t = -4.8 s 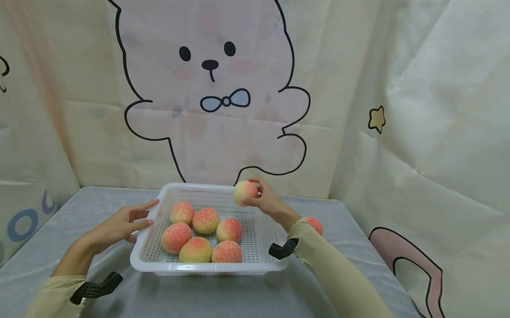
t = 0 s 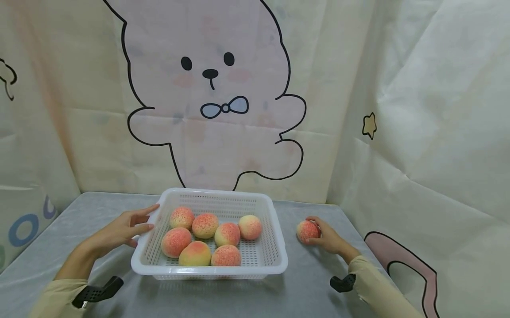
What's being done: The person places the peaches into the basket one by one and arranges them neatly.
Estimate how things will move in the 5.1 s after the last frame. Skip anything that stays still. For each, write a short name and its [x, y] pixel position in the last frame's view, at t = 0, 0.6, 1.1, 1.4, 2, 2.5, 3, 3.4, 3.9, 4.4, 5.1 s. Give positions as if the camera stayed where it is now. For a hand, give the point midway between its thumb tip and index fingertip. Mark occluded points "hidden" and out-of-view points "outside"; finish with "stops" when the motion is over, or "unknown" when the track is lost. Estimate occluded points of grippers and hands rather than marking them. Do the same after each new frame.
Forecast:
reddish pink peach: [308, 232] [309, 229] [303, 216] [293, 211] [273, 220] [259, 234] [254, 246] [253, 251] stops
right hand: [309, 231] [311, 227] [305, 213] [295, 209] [273, 218] [259, 234] [254, 245] [254, 251] [253, 252] [251, 252] [256, 228]

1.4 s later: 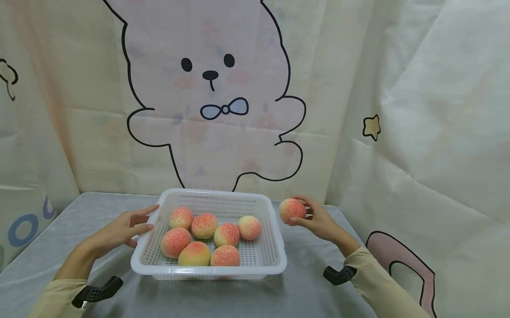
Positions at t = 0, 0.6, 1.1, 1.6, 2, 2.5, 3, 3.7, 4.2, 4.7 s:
reddish pink peach: [292, 212] [272, 221] [258, 235] [253, 246] [252, 251] stops
right hand: [294, 210] [273, 219] [258, 234] [253, 245] [253, 251] [252, 252] [250, 252] [255, 228] [264, 215] [274, 214]

